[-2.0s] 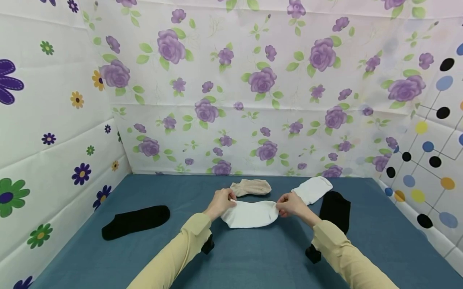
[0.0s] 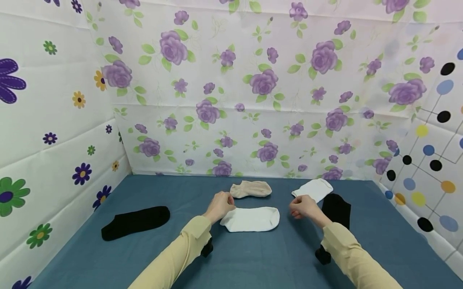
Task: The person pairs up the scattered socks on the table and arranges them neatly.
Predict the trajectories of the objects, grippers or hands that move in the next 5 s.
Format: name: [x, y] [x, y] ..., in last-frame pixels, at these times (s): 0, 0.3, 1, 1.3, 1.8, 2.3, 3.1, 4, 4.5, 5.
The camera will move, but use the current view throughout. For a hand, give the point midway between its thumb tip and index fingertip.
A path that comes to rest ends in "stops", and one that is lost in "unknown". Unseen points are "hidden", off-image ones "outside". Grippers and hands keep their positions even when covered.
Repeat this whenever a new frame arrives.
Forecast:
white ankle sock: [313, 189] [313, 189] [312, 190] [312, 190] [308, 193] [305, 193] [305, 194] [301, 202] stops
left hand: [232, 205] [233, 205] [242, 204] [245, 203] [254, 205] [270, 207] [291, 216] [284, 210] [284, 205] [288, 204]
right hand: [286, 205] [294, 201] [302, 199] [302, 200] [295, 205] [297, 201] [301, 200] [309, 194] [314, 189] [315, 194]

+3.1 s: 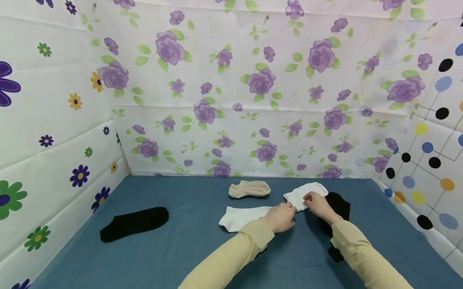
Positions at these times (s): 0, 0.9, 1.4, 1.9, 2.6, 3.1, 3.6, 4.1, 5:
white ankle sock: [304, 193] [300, 201] [302, 200] [302, 200] [304, 204] [306, 205] [304, 202] [300, 201] [288, 198]
left hand: [290, 216] [283, 209] [283, 204] [287, 204] [287, 205] [290, 207] [287, 203] [280, 200] [266, 194]
right hand: [300, 199] [307, 193] [313, 188] [314, 193] [317, 197] [317, 197] [316, 194] [313, 192] [305, 192]

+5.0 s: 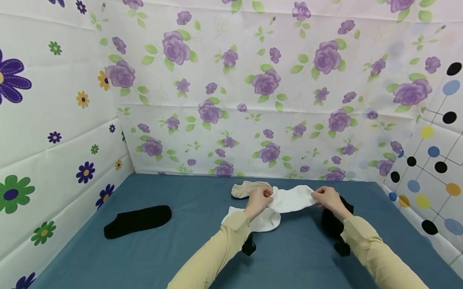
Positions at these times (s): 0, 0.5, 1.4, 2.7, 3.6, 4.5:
white ankle sock: [291, 199] [280, 198] [262, 205] [253, 219] stops
left hand: [269, 194] [259, 191] [242, 197] [227, 211] [241, 210] [240, 221]
right hand: [308, 194] [299, 195] [283, 200] [274, 218] [262, 209] [262, 221]

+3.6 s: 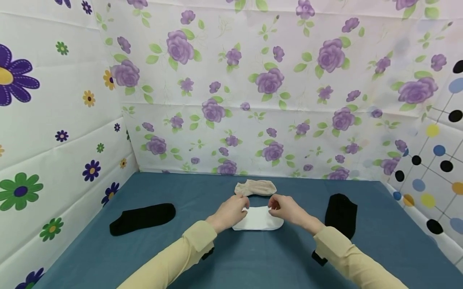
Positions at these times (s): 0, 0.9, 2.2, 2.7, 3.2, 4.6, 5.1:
white ankle sock: [258, 218] [257, 216] [258, 208] stops
black ankle sock: [341, 214] [341, 214] [341, 214] [341, 214] [341, 214] [339, 220] [332, 221]
left hand: [245, 209] [243, 219] [242, 208] [244, 207] [250, 208] [284, 220] [293, 224]
right hand: [266, 208] [265, 219] [267, 211] [267, 208] [287, 199] [327, 206] [321, 206]

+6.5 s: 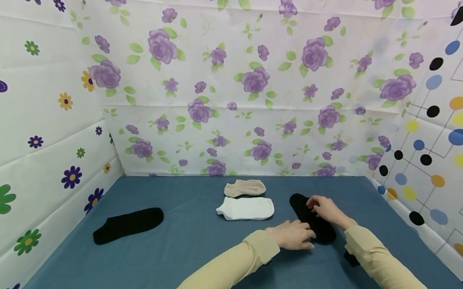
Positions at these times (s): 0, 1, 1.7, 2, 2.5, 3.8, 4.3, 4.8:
left hand: [309, 240] [307, 237] [291, 211] [292, 206] [290, 206] [284, 206] [288, 206] [291, 210]
right hand: [306, 203] [309, 208] [312, 210] [313, 215] [317, 221] [328, 227] [330, 224] unknown

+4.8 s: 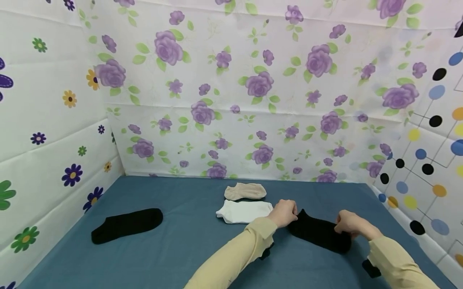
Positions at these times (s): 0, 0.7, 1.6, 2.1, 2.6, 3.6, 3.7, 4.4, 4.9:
black ankle sock: [318, 231] [318, 226] [302, 224] [287, 225] [276, 228] [252, 238] [251, 238] [249, 243] [249, 243]
left hand: [292, 215] [291, 213] [274, 213] [259, 214] [247, 218] [224, 229] [222, 230] [221, 235] [218, 235]

